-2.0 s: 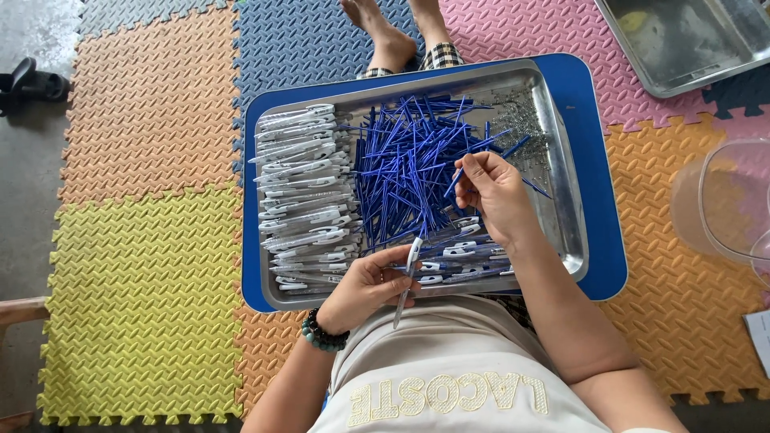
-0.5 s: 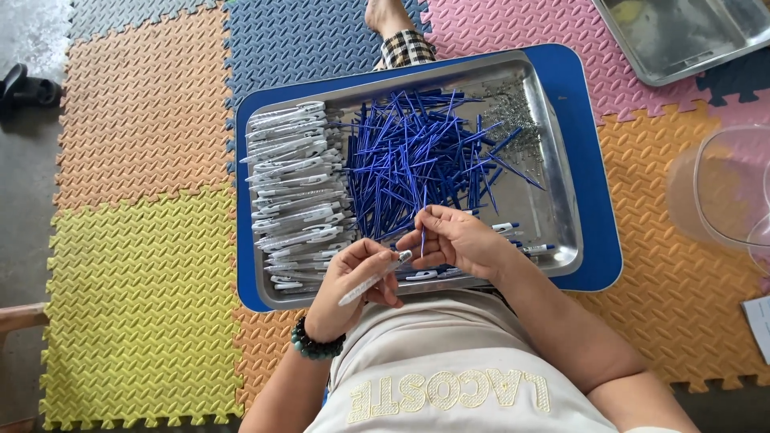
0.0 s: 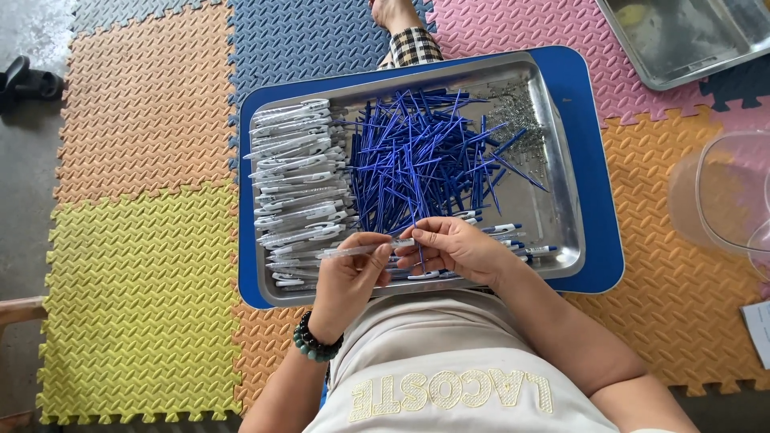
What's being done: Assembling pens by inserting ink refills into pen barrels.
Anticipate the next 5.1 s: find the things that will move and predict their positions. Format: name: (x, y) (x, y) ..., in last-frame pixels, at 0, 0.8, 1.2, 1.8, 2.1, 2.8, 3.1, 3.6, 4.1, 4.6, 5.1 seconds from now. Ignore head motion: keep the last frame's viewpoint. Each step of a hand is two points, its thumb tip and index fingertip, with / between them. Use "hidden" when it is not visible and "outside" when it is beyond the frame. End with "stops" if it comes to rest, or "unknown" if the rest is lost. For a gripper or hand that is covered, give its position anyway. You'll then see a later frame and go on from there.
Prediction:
clear pen barrel with white clip: (367, 249) (405, 223) (562, 193) (593, 188) (598, 199) (561, 184) (554, 182) (584, 182) (589, 176) (598, 184) (612, 185)
thin blue refill rod: (419, 244) (444, 203) (633, 162) (657, 180) (664, 179) (627, 168) (609, 174) (647, 162) (653, 176) (670, 174) (702, 166)
left hand: (386, 251)/(389, 242) (411, 240)/(416, 220) (417, 248)/(419, 219) (401, 259)/(407, 248) stops
right hand: (417, 231)/(406, 235) (440, 225)/(430, 214) (595, 178)/(596, 173) (618, 183)/(622, 178) (632, 182)/(634, 185) (584, 179)/(588, 167) (563, 176)/(571, 165) (624, 165)/(616, 157) (622, 177)/(623, 171) (644, 177)/(636, 174) (675, 170)/(665, 166)

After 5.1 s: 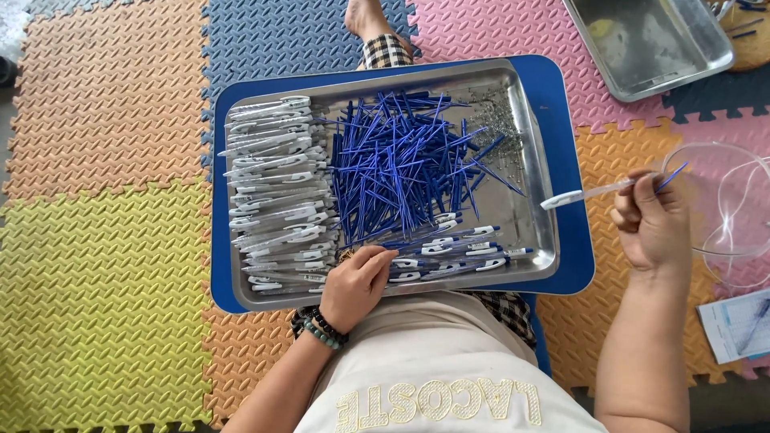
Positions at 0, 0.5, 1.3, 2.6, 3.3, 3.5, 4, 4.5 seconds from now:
clear pen barrel with white clip: (588, 192) (570, 187) (438, 228) (594, 196) (556, 205) (503, 212) (448, 216) (501, 209)
thin blue refill rod: (670, 178) (639, 172) (479, 201) (686, 194) (648, 191) (586, 184) (508, 186) (513, 217)
left hand: (386, 263)/(394, 252) (386, 263)/(395, 252) (427, 256)/(432, 222) (383, 262)/(391, 253) (383, 250)/(391, 240) (415, 249)/(422, 224) (419, 254)/(423, 232) (398, 239)/(400, 214)
right hand: (646, 181)/(637, 177) (619, 171)/(607, 174) (450, 216)/(445, 211) (658, 192)/(653, 188) (611, 189)/(612, 189) (542, 196)/(541, 187) (479, 191)/(466, 186) (498, 210)/(497, 205)

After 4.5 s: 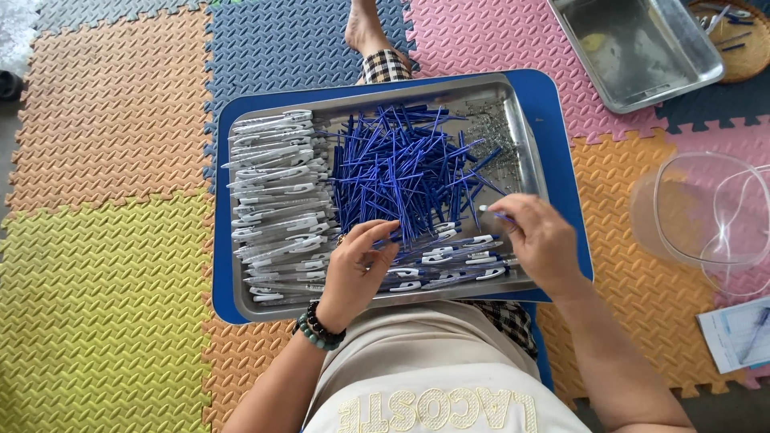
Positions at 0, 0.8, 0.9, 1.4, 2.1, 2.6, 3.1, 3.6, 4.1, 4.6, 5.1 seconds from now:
clear pen barrel with white clip: (496, 213) (510, 198) (501, 196) (413, 201) (275, 134) (275, 129) hidden hidden hidden hidden hidden
thin blue refill rod: (508, 220) (538, 201) (548, 190) (446, 192) (471, 197) (482, 187) (455, 228) (466, 221) (483, 161) (443, 216) (436, 236)
clear pen barrel with white clip: hidden hidden hidden hidden hidden hidden hidden (429, 241) (399, 240) (395, 251) (394, 248)
left hand: (395, 245)/(397, 220) (387, 241)/(396, 223) (391, 241)/(399, 221) (403, 232)/(409, 212) (247, 160)/(268, 138) (246, 154)/(267, 134) (305, 161)/(316, 148) (401, 222)/(412, 211) (399, 238)/(405, 210) (396, 249)/(396, 220) (396, 247)/(393, 216)
right hand: (493, 215)/(491, 209) (516, 191)/(515, 193) (518, 181)/(513, 183) (422, 194)/(417, 192) (457, 204)/(459, 199) (468, 193)/(472, 191) (451, 236)/(452, 223) (457, 237)/(457, 222) (466, 163)/(432, 174) (408, 226)/(415, 223) (397, 241)/(402, 235)

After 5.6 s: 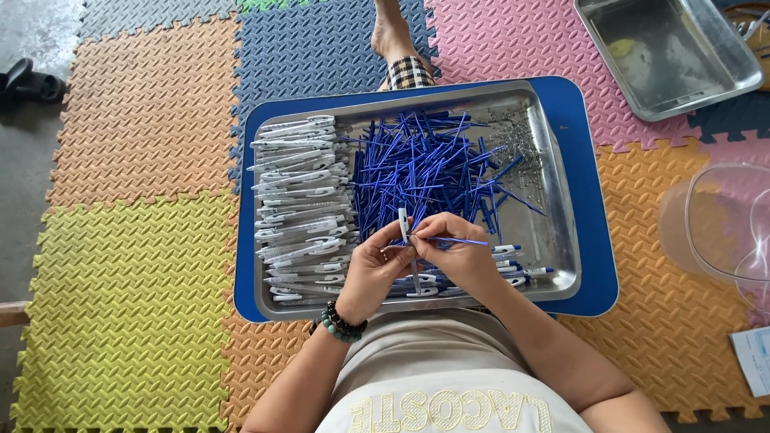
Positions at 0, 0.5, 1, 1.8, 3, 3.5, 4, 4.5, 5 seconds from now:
thin blue refill rod: (451, 239) (448, 248) (464, 202) (475, 183) (416, 220) (407, 232) (424, 214) (483, 184) (548, 134)
clear pen barrel with white clip: (409, 250) (410, 248) (415, 255) (411, 254) (386, 263) (377, 267) (373, 269) (347, 243) (298, 194)
left hand: (412, 252)/(408, 220) (412, 251)/(405, 222) (417, 257)/(416, 224) (410, 254)/(415, 225) (387, 245)/(395, 229) (379, 244)/(388, 242) (377, 245)/(386, 242) (347, 231)/(347, 202) (303, 202)/(301, 185)
right hand: (413, 245)/(419, 239) (412, 242)/(417, 240) (420, 204)/(419, 210) (430, 194)/(433, 199) (429, 205)/(404, 210) (424, 220)/(407, 220) (440, 198)/(423, 197) (482, 182)/(470, 182) (541, 131)/(540, 136)

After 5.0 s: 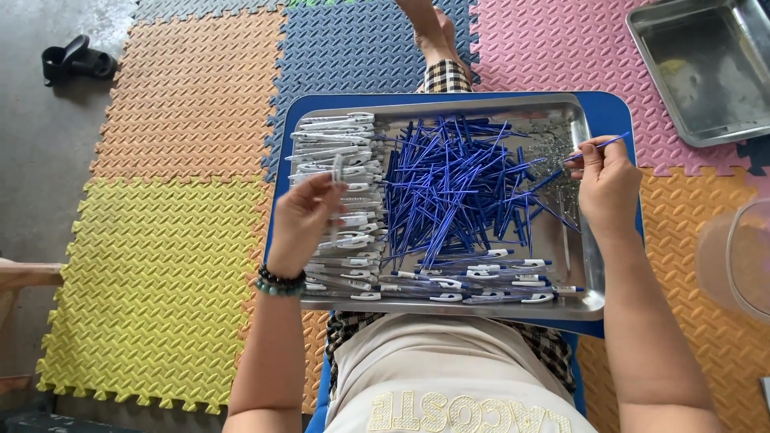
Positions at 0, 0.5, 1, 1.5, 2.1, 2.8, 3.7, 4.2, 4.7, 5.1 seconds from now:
thin blue refill rod: (592, 148) (596, 148) (483, 218) (489, 219) (570, 189) (482, 223) (483, 247) (487, 217) (494, 217) (524, 170)
clear pen barrel with white clip: (336, 186) (337, 144) stops
clear pen barrel with white clip: hidden hidden hidden hidden (497, 230) (436, 252) (440, 253) (439, 252) (446, 269) (435, 278)
blue pen plunger: hidden hidden hidden hidden (533, 198) (433, 206) (438, 206) (437, 204) (456, 222) (494, 196)
left hand: (337, 195)/(337, 178) (323, 155)/(339, 146) (352, 179)/(380, 164) (403, 240)/(432, 223) (434, 229)/(444, 217) (438, 260)/(436, 230) (442, 261)/(438, 230) (440, 259)/(439, 228) (444, 277)/(448, 243) (432, 287)/(440, 255)
right hand: (585, 144)/(583, 149) (595, 143)/(585, 143) (483, 224)/(485, 215) (489, 233)/(492, 218) (526, 210)/(527, 198) (455, 234)/(457, 232) (445, 245)/(458, 245) (456, 232)/(472, 192) (457, 216)/(459, 227) (511, 169)/(499, 171)

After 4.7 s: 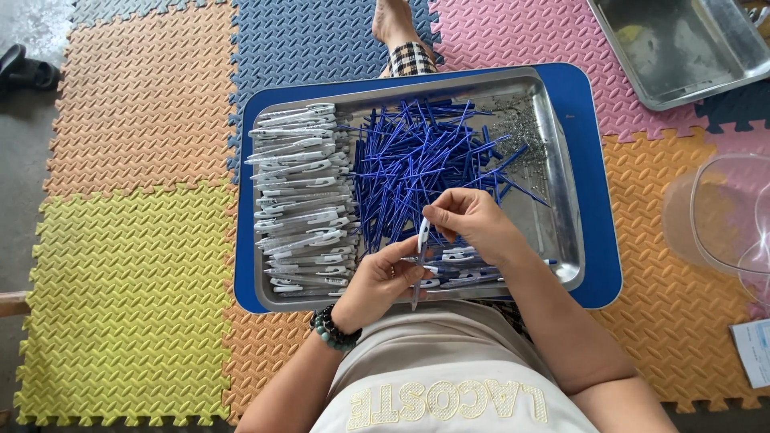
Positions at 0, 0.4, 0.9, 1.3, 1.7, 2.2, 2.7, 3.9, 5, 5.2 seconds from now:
thin blue refill rod: (463, 206) (489, 155) (420, 221) (439, 212) (437, 215) (480, 192) (564, 125) (515, 227) (519, 215) (483, 200)
clear pen barrel with white clip: (420, 262) (411, 272) (408, 263) (394, 273) (389, 274) (382, 257) (288, 195) (284, 205) stops
clear pen barrel with white clip: hidden hidden hidden hidden hidden hidden (480, 246) (480, 246) (461, 241) (440, 232)
blue pen plunger: (427, 214) (462, 184) hidden hidden hidden hidden hidden hidden hidden hidden
left hand: (420, 270)/(422, 235) (410, 281)/(415, 248) (406, 260)/(410, 232) (393, 266)/(403, 256) (388, 270)/(398, 259) (372, 268)/(383, 224) (278, 201)/(285, 192) (411, 250)/(435, 237) (448, 255)/(455, 235) (433, 251)/(440, 229)
right hand: (427, 208)/(431, 218) (476, 156)/(465, 159) (428, 213)/(406, 226) (459, 191)/(441, 198) (454, 198)/(445, 201) (477, 191)/(482, 182) (547, 121)/(553, 124) (515, 234)/(514, 223) (493, 233)/(494, 229) (459, 217)/(454, 211)

